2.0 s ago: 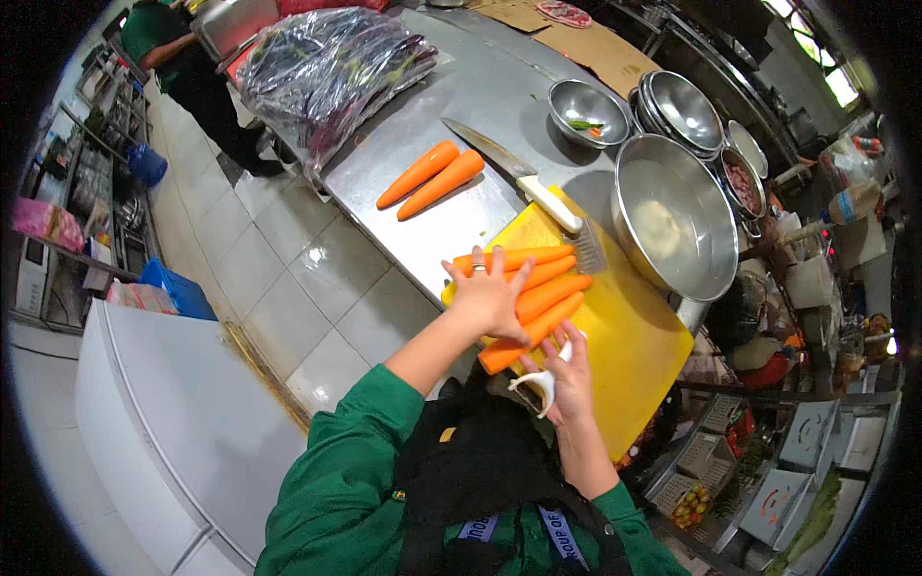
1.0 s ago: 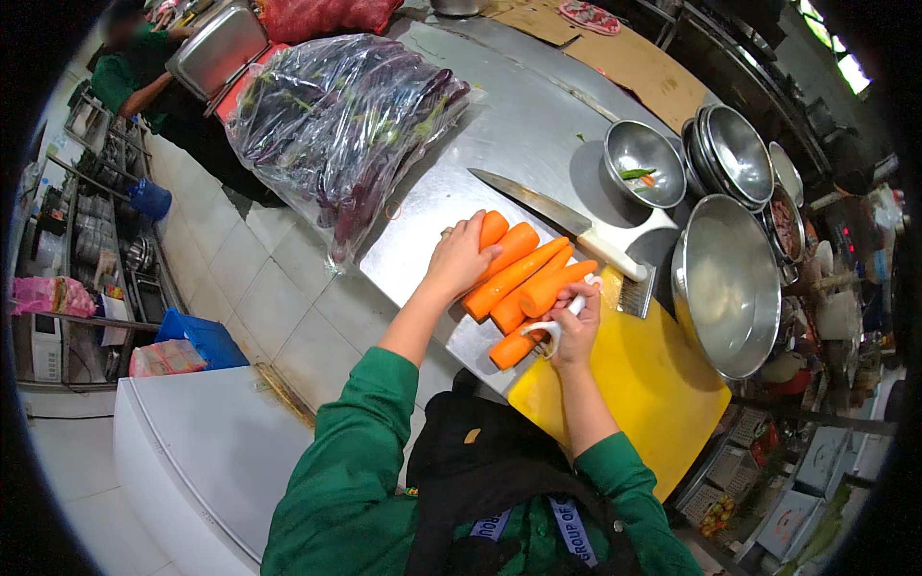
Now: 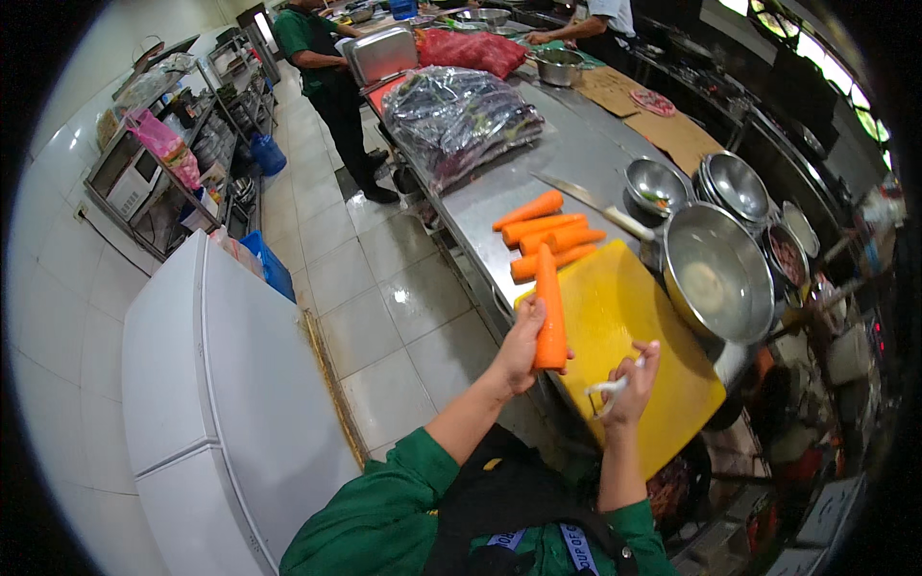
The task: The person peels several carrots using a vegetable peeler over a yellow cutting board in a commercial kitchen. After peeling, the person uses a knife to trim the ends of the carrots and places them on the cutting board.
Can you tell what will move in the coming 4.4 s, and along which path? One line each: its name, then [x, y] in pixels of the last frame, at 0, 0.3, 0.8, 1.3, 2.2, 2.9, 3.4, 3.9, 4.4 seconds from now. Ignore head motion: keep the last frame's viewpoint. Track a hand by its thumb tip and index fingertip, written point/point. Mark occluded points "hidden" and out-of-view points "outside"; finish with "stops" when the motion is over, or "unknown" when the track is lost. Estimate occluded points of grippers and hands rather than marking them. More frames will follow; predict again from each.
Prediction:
white vegetable peeler: [611, 387] [629, 446] [690, 494] [690, 534] [697, 534] [735, 508] [688, 541] [693, 539] [749, 515]
medium tapered carrot: [549, 310] [604, 412] [628, 534] [677, 510] [697, 516] [687, 537] [695, 513] [688, 513] [693, 525]
left hand: [540, 301]/[556, 301] [591, 393]/[616, 412] [631, 515]/[640, 523] [677, 499]/[681, 511] [697, 507]/[702, 513] [692, 520]/[692, 535] [692, 510]/[700, 509] [691, 501]/[692, 513] [696, 511]/[696, 526]
right hand: [631, 356]/[637, 342] [659, 421]/[669, 416] [708, 485]/[718, 477] [710, 517]/[719, 514] [725, 517]/[732, 517] [751, 505]/[758, 502] [713, 525]/[720, 526] [721, 525]/[729, 524] [765, 505]/[770, 505]

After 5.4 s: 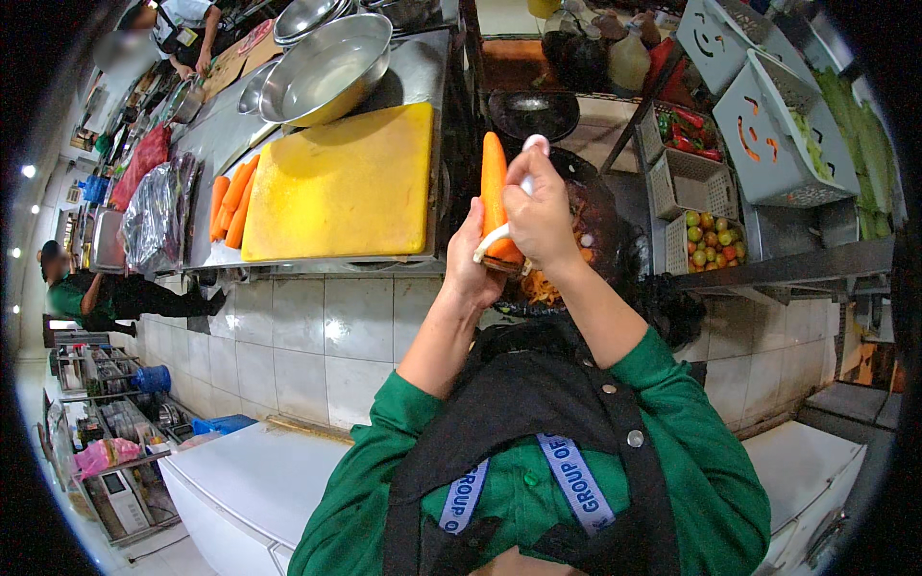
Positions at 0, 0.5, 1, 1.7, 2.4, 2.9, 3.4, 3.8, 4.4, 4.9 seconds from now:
white vegetable peeler: [510, 228] [551, 144] [570, 109] [562, 109] [547, 140] [559, 106] [569, 104] [550, 137] [592, 238] hidden
medium tapered carrot: [496, 199] [494, 223] [522, 225] [506, 210] [485, 194] [499, 200] [515, 212] [530, 229] [311, 230] [246, 193]
left hand: [470, 197]/[507, 195] [466, 212]/[506, 223] [485, 211]/[524, 226] [474, 204]/[511, 214] [461, 191]/[498, 192] [470, 195]/[506, 199] [488, 202]/[517, 192] [463, 208]/[525, 200] [345, 241]/[308, 231] [260, 202]/[250, 200]
right hand: [511, 183]/[514, 177] [559, 102]/[564, 102] [584, 84]/[586, 83] [565, 84]/[571, 79] [553, 106]/[558, 100] [568, 78]/[567, 76] [576, 85]/[577, 78] [553, 117]/[551, 110] [592, 219]/[593, 204] [531, 185]/[534, 181]

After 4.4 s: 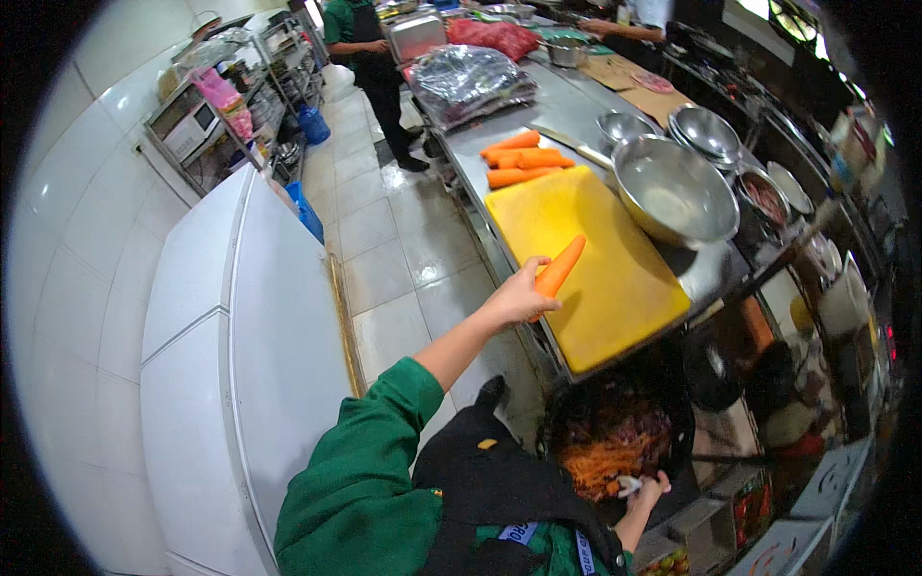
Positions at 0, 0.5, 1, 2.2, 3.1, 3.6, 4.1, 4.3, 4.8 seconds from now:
white vegetable peeler: [631, 485] hidden hidden [656, 423] [718, 398] [637, 441] [675, 433] [693, 433] [662, 454]
medium tapered carrot: [556, 272] [543, 173] [532, 173] stops
long thick carrot: [511, 143] [511, 143] [515, 151] [655, 389] [639, 446] [639, 416] [634, 416] [625, 411] [650, 410]
left hand: [558, 304]/[548, 263] [540, 189]/[535, 176] [540, 148]/[537, 134] [642, 372]/[661, 389] [632, 427]/[641, 443] [630, 401]/[642, 421] [627, 404]/[630, 420] [624, 398]/[626, 417] [641, 396]/[649, 413]
right hand: [647, 477]/[660, 471] [655, 416]/[659, 416] [662, 385]/[666, 390] [688, 401]/[701, 391] [737, 395]/[747, 388] [661, 428]/[674, 423] [704, 423]/[714, 422] [678, 429]/[691, 423] [697, 437]/[717, 435]

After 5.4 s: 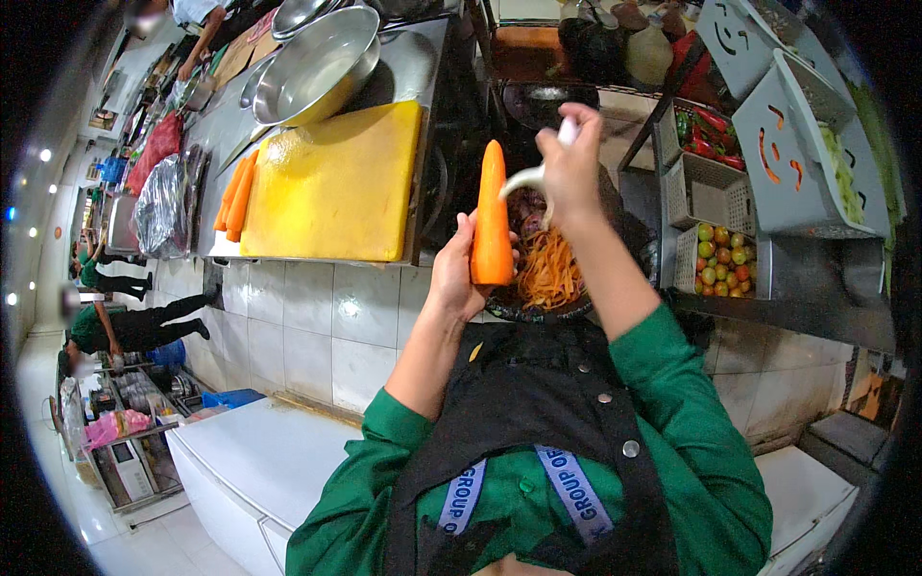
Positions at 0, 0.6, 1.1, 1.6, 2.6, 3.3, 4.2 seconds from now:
white vegetable peeler: [539, 174] [509, 107] [481, 232] [510, 184] [488, 244] [498, 216] [537, 120]
long thick carrot: [493, 215] [477, 221] [460, 209] [461, 229] [469, 219] [483, 220] [487, 238]
left hand: [463, 215]/[497, 208] [444, 222]/[482, 221] [433, 216]/[468, 203] [423, 233]/[467, 227] [441, 225]/[479, 219] [453, 222]/[495, 223] [451, 236]/[493, 240]
right hand: [545, 138]/[563, 114] [517, 75]/[536, 48] [480, 182]/[489, 150] [512, 137]/[530, 109] [486, 194]/[490, 160] [510, 158]/[521, 128] [540, 91]/[556, 69]

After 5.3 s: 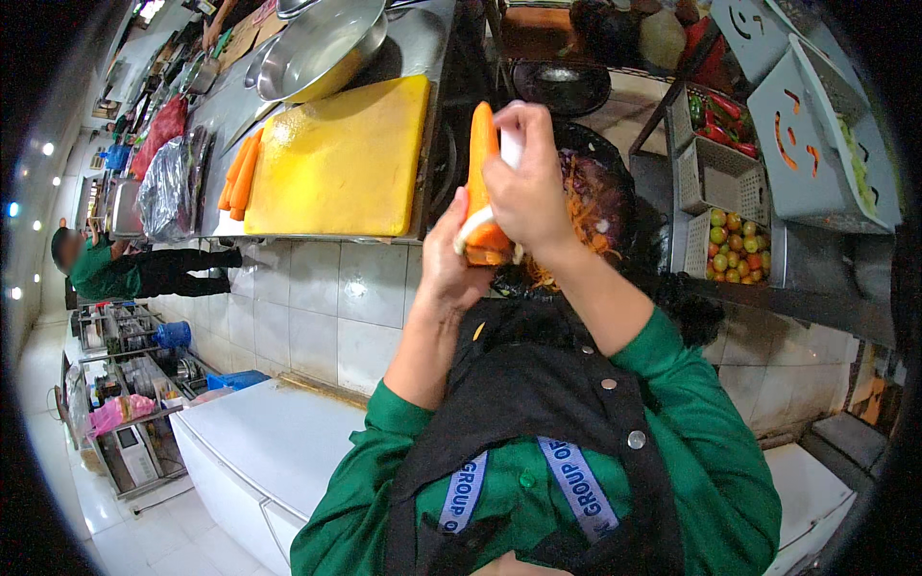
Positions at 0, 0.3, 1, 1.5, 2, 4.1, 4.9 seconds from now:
white vegetable peeler: [493, 210] [549, 83] [538, 105] [548, 85] [556, 108] [248, 145] [225, 171]
long thick carrot: [483, 183] [487, 200] [480, 198] [495, 211] [496, 222] [237, 175] [237, 175]
left hand: [452, 191]/[493, 185] [452, 200]/[497, 202] [442, 205]/[488, 204] [463, 213]/[497, 201] [462, 219]/[495, 212] unknown
right hand: [501, 142]/[511, 110] [557, 51]/[578, 35] [546, 70]/[566, 45] [552, 55]/[568, 34] [561, 85]/[577, 66] [250, 139]/[245, 119] [272, 117]/[274, 106]

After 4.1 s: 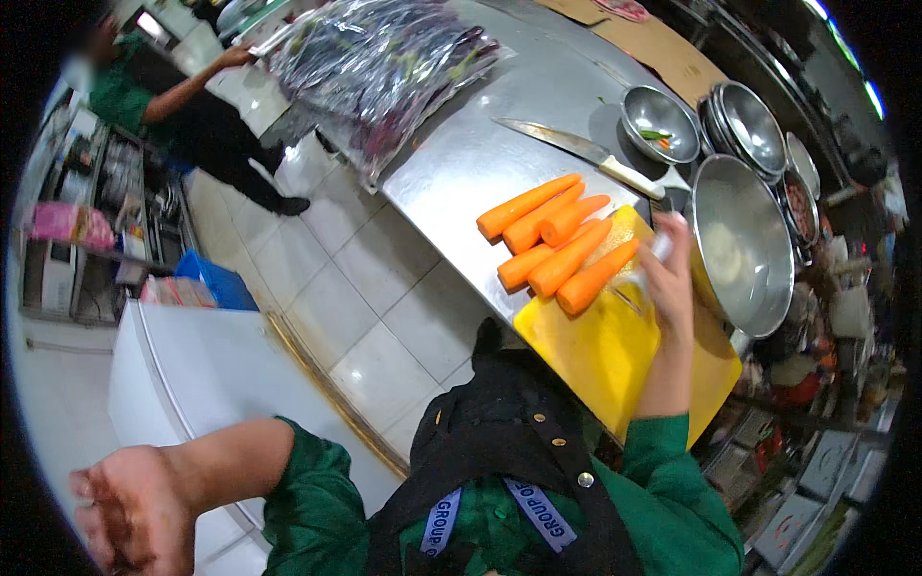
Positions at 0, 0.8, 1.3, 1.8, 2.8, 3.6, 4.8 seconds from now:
white vegetable peeler: [644, 269] [506, 163] stops
white-handled kitchen knife: [591, 153] [596, 161] [631, 379] [682, 435] [647, 376] [639, 321] [636, 314]
medium tapered carrot: [598, 276] [598, 276] [598, 276] [611, 272] [617, 345] [616, 351] [611, 360]
right hand: [640, 250]/[656, 218] [619, 192]/[630, 183] [611, 412]/[624, 422] [664, 459]/[660, 462] [635, 428]/[641, 426] [634, 372]/[638, 366] [632, 374]/[634, 371]

